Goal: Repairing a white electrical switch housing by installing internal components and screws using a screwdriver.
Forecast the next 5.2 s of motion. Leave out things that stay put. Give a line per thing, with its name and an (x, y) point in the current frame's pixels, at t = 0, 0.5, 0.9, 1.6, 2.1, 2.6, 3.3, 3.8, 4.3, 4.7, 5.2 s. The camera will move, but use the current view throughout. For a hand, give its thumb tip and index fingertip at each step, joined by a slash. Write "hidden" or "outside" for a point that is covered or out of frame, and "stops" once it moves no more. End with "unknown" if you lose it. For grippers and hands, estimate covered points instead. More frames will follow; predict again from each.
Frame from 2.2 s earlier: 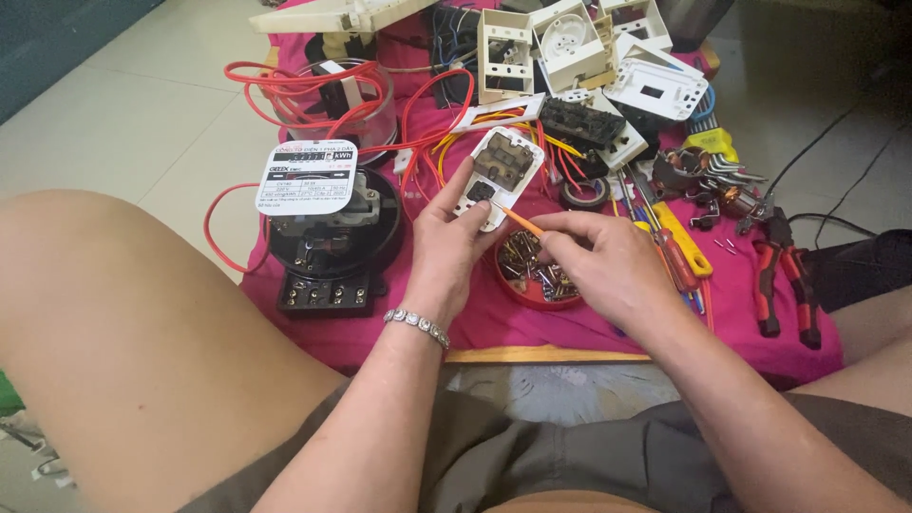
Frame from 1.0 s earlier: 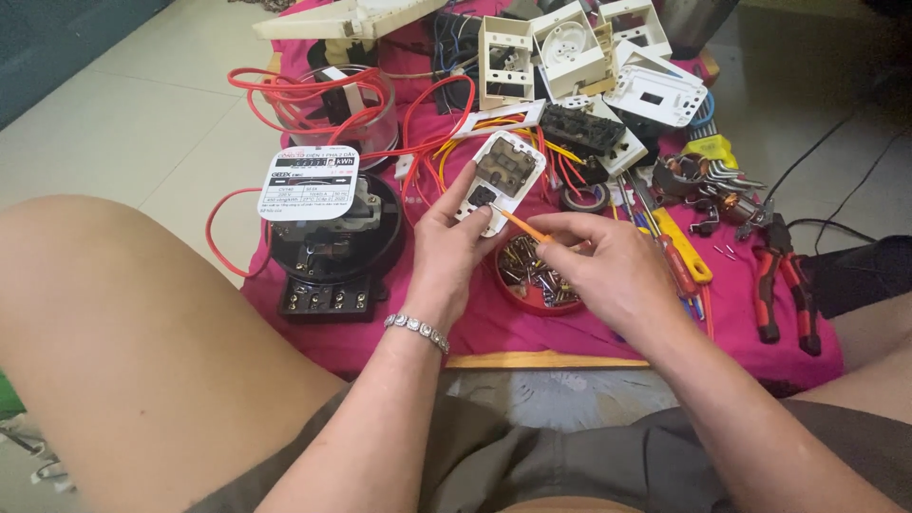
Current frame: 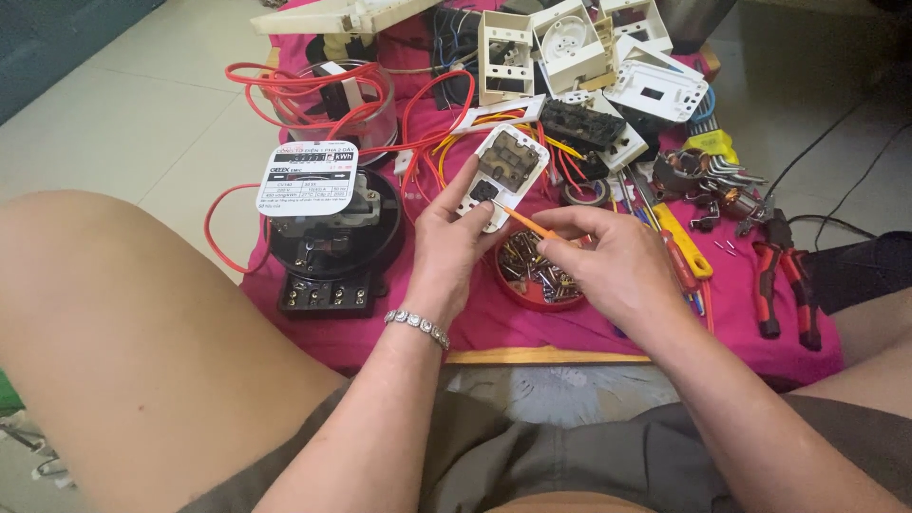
white switch housing with dark inserts: (502, 175) (502, 174) (491, 182) (498, 189) (501, 197) (505, 196) (504, 181) (501, 172) (503, 173) (501, 170) (495, 182)
left hand: (493, 209)/(470, 153) (493, 207)/(471, 151) (484, 205)/(458, 153) (491, 208)/(473, 179) (490, 216)/(478, 195) (495, 216)/(483, 194) (500, 214)/(489, 185) (498, 208)/(487, 180) (498, 210)/(485, 183) (495, 207)/(484, 181) (492, 201)/(477, 182)
right hand: (549, 253)/(541, 223) (549, 248)/(538, 224) (554, 246)/(542, 221) (554, 246)/(542, 224) (553, 250)/(539, 234) (555, 243)/(539, 232) (558, 232)/(544, 226) (555, 235)/(538, 224) (551, 244)/(538, 221) (547, 253)/(542, 228) (551, 246)/(539, 229)

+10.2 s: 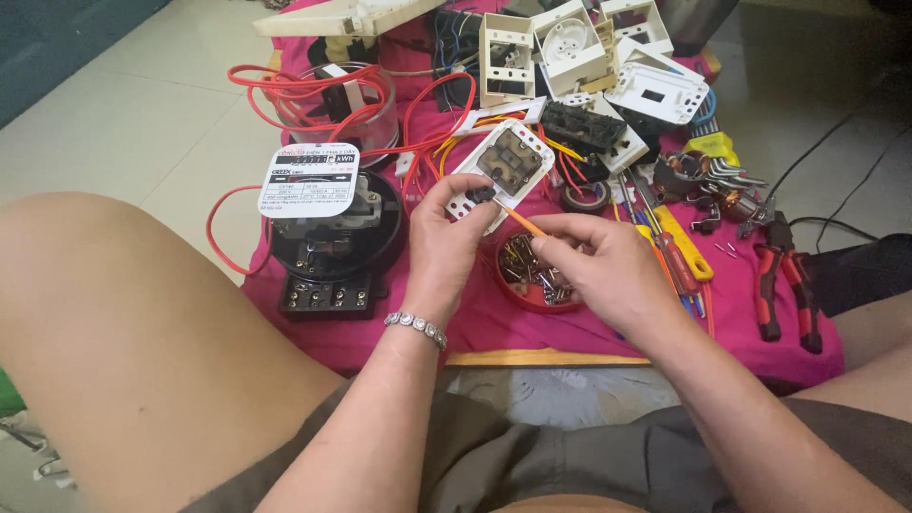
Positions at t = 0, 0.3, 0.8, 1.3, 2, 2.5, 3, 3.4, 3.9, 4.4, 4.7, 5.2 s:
white switch housing with dark inserts: (502, 174) (499, 171) (496, 170) (498, 171) (498, 178) (502, 176) (503, 175) (504, 175) (504, 173) (471, 174) (479, 179) (483, 186)
orange screwdriver: (550, 241) (548, 243) (548, 240) (548, 241) (544, 248) (545, 250) (547, 247) (549, 248) (550, 248) (635, 244) (621, 264) (615, 267)
left hand: (496, 217)/(490, 189) (493, 215)/(488, 188) (492, 214)/(487, 185) (491, 216)/(486, 187) (491, 221)/(487, 194) (494, 222)/(490, 195) (494, 221)/(491, 193) (496, 221)/(492, 194) (497, 219)/(493, 190) (479, 198)/(457, 175) (485, 200)/(465, 179) (483, 210)/(473, 187)
right hand: (544, 252)/(534, 230) (545, 246)/(528, 231) (545, 253)/(537, 225) (543, 258)/(537, 227) (543, 253)/(527, 230) (543, 252)/(531, 238) (546, 251)/(531, 228) (540, 260)/(533, 225) (536, 272)/(531, 228) (617, 239)/(628, 216) (612, 259)/(617, 236) (688, 230)/(680, 225)

